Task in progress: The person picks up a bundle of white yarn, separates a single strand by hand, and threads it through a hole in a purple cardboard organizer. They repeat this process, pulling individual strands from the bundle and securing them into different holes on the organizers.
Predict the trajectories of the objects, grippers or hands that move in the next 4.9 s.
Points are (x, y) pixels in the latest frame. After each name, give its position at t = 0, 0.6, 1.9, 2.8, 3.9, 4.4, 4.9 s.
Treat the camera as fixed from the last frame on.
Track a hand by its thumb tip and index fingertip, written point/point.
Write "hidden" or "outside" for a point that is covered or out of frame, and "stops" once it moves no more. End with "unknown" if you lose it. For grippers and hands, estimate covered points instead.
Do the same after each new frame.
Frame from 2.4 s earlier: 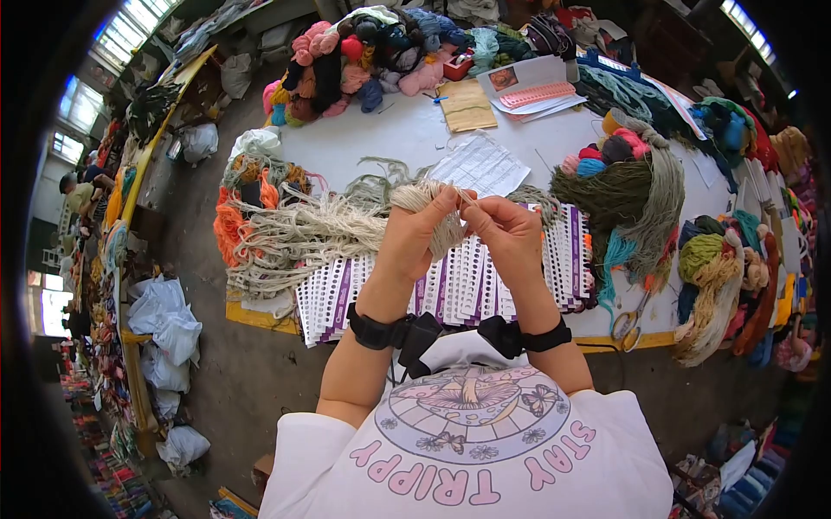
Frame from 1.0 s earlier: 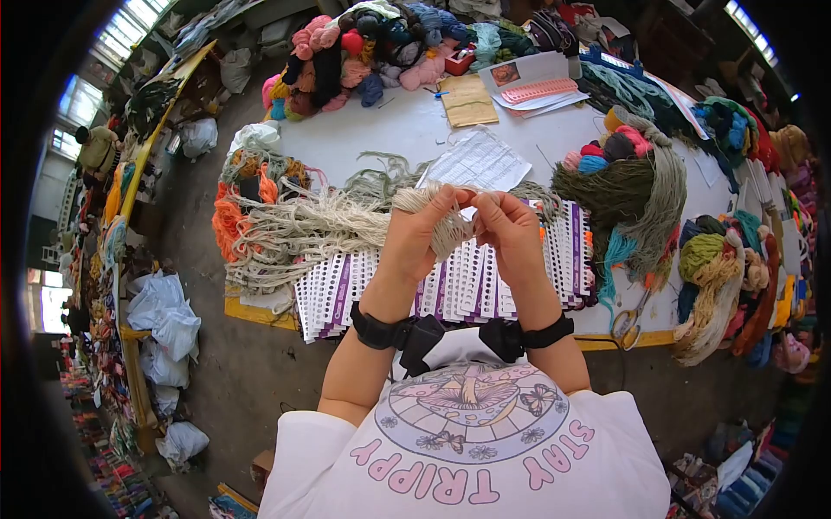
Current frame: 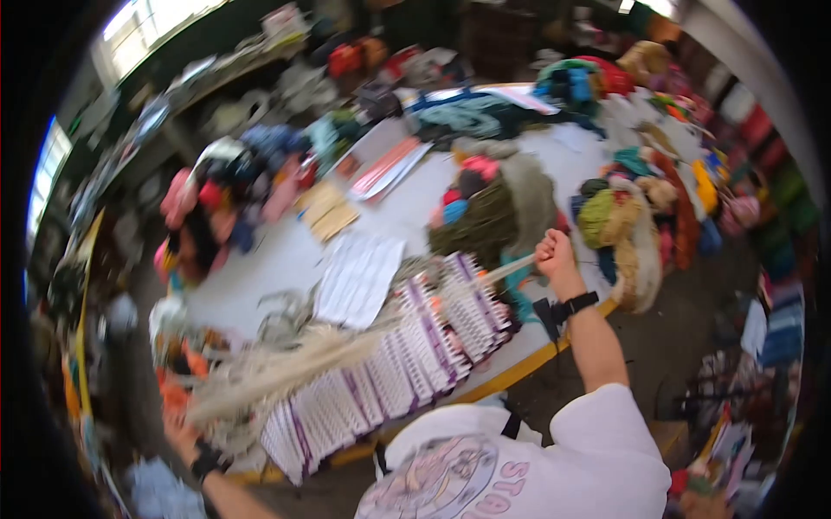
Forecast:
white yarn bundle: (266, 376) (270, 369) (309, 364) (311, 359) (286, 348) (293, 345) (295, 340)
white yarn strand: (500, 272) (464, 294) (439, 329) (439, 326) hidden hidden hidden
left hand: (170, 410)/(170, 405) (314, 348)/(329, 342) (382, 330)/(384, 329) (383, 337)/(377, 339) (258, 318)/(298, 311) (270, 312)/(308, 308) (287, 308)/(311, 300)
right hand: (553, 226)/(557, 236) (427, 296)/(426, 300) (389, 326)/(390, 322) (387, 332)/(392, 325) (314, 317)/(307, 315) (309, 319)/(307, 317) (313, 313)/(311, 314)

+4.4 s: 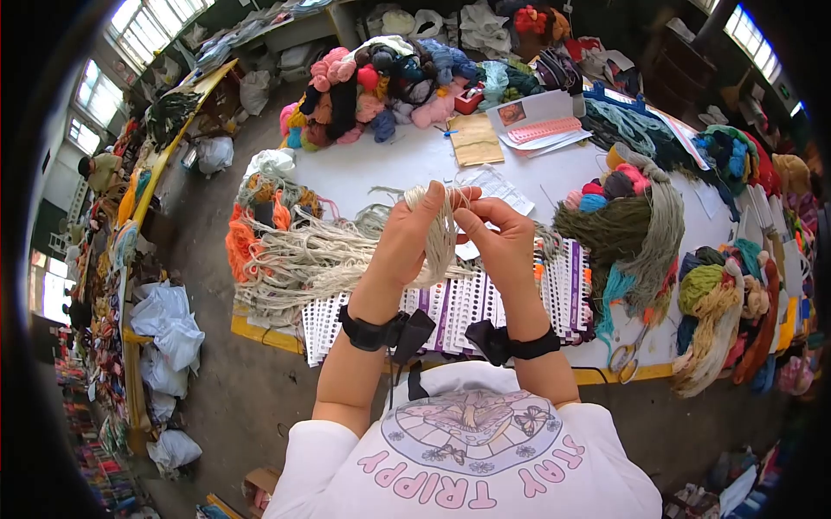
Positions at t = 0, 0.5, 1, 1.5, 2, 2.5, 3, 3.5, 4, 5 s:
white yarn bundle: (432, 224) (436, 222) (429, 223) (430, 223) (425, 221) (362, 239) (411, 237) (427, 251) stops
white yarn strand: hidden hidden hidden hidden hidden (566, 256) (573, 265) (547, 284) stops
left hand: (433, 181)/(465, 199) (449, 187)/(471, 194) (435, 182)/(461, 192) (451, 192)/(462, 196) (447, 194)/(455, 196) (267, 226)/(265, 232) (469, 258)/(476, 261) (491, 273)/(483, 275) (492, 272)/(492, 276) (482, 273)/(478, 278)
right hand: (463, 209)/(458, 207) (469, 206)/(464, 207) (483, 201)/(470, 204) (474, 210)/(467, 208) (468, 210)/(461, 211) (642, 243)/(643, 252) (537, 261)/(526, 266) (501, 271)/(502, 274) (501, 273)/(503, 270) (504, 268)/(508, 279)

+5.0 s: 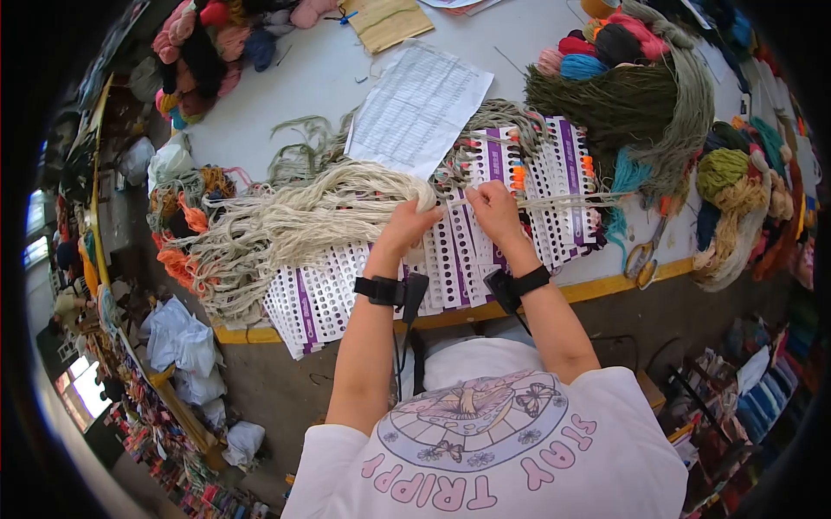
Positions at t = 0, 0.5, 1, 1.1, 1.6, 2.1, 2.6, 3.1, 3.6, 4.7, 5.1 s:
white yarn bundle: (351, 197) (355, 204) (236, 248) (236, 267) (263, 280) (259, 311) (280, 405) (312, 388) (294, 372) (315, 361) (337, 343)
left hand: (439, 207)/(436, 214) (453, 214)/(448, 207) (206, 255)/(215, 248) (213, 257)/(224, 246) (263, 275)/(278, 265) (254, 300)/(280, 277) (247, 417)/(326, 348) (267, 401)/(334, 342) (298, 360)/(320, 346) (310, 340)/(342, 331) (300, 316)/(365, 299)

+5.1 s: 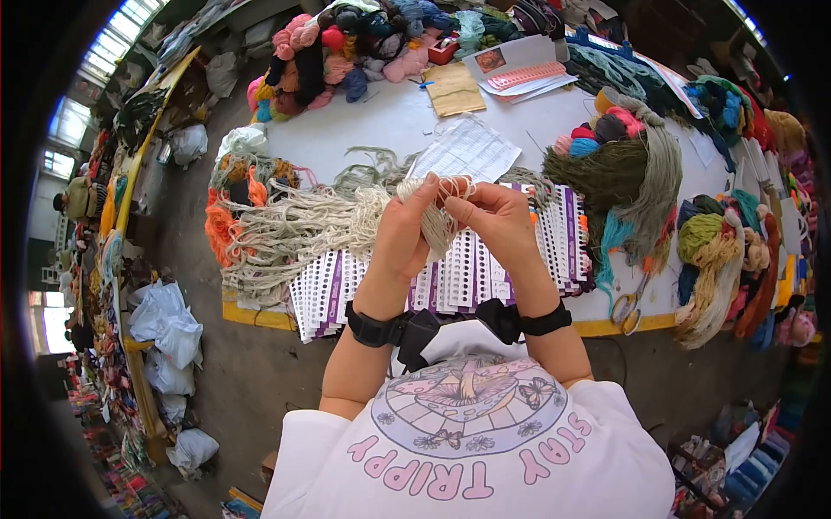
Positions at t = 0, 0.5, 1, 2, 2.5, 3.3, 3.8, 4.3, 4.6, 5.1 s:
white yarn bundle: (428, 211) (421, 205) (322, 240) (397, 221) (391, 223) (389, 219) (391, 222) (358, 182) (422, 175) (441, 192)
white yarn strand: hidden hidden (637, 251) (546, 238) (546, 243) (540, 238) (543, 240) hidden hidden hidden
left hand: (425, 175)/(458, 183) (434, 179)/(450, 182) (183, 218)/(187, 221) (487, 220)/(487, 226) (482, 225)/(473, 232) (466, 214)/(471, 217) (472, 211)/(468, 220) (346, 142)/(381, 149) (424, 136)/(458, 142) (428, 143)/(469, 153)
right hand: (451, 203)/(450, 201) (464, 195)/(464, 196) (705, 245)/(701, 247) (497, 220)/(496, 219) (499, 222)/(500, 224) (494, 222)/(497, 220) (489, 222)/(496, 222) (462, 201)/(464, 197) (441, 164)/(435, 162) (490, 166)/(478, 169)

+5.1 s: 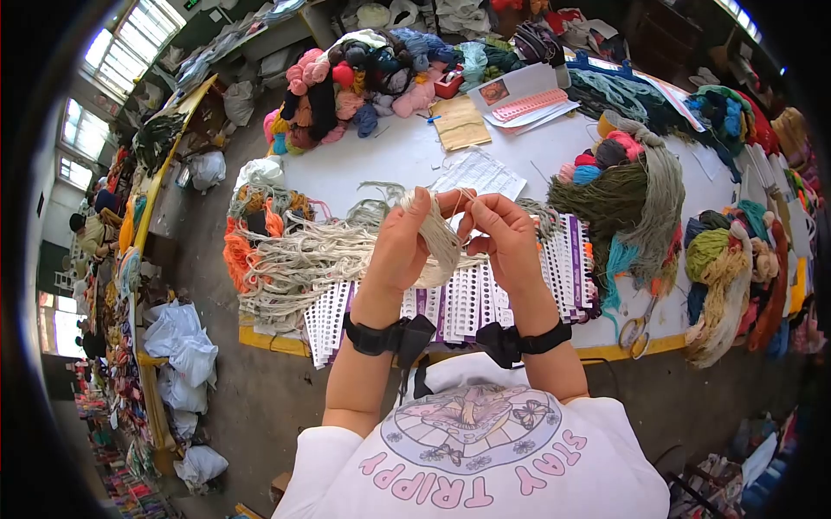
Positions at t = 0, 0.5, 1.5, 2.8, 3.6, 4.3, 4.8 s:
white yarn bundle: (435, 231) (441, 231) (435, 241) (435, 232) (334, 272) (375, 236) (412, 242)
left hand: (420, 188)/(460, 193) (430, 193)/(474, 199) (423, 190)/(460, 201) (444, 203)/(461, 204) (289, 217)/(299, 230) (403, 198)/(405, 201) (495, 249)/(495, 251)
right hand: (479, 206)/(469, 209) (459, 220)/(452, 217) (492, 203)/(469, 220) (473, 219)/(469, 220) (678, 247)/(673, 240) (512, 236)/(506, 246) (504, 248)/(500, 248)

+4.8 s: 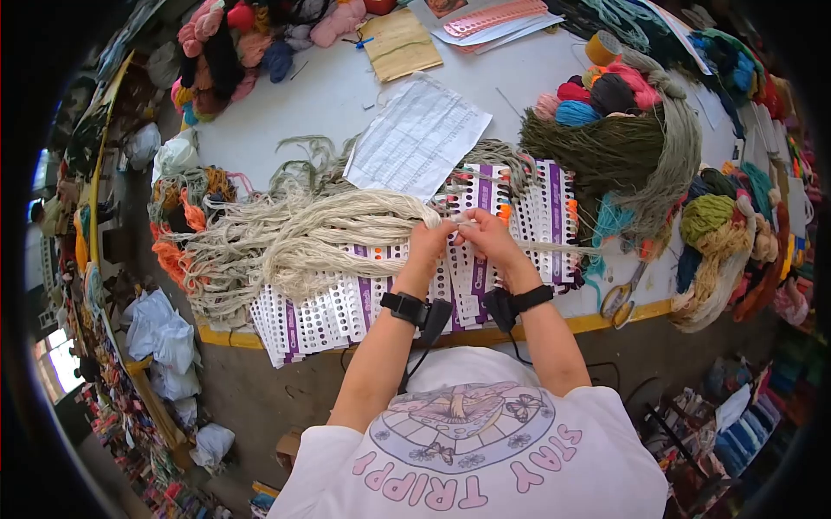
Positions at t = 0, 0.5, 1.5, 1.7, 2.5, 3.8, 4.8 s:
white yarn bundle: (340, 227) (341, 226) (338, 227) (338, 227) (340, 226) (268, 351) (303, 368)
left hand: (451, 223)/(450, 223) (447, 218)/(445, 221) (438, 215)/(452, 216) (445, 214)/(457, 214) (441, 218)/(442, 221) (204, 345)/(303, 281) (232, 334)/(343, 304)
right hand: (462, 225)/(458, 223) (471, 214)/(472, 217) (465, 220)/(468, 225) (470, 212)/(474, 227) (472, 213)/(478, 230) (293, 335)/(291, 316) (378, 352)/(358, 335)

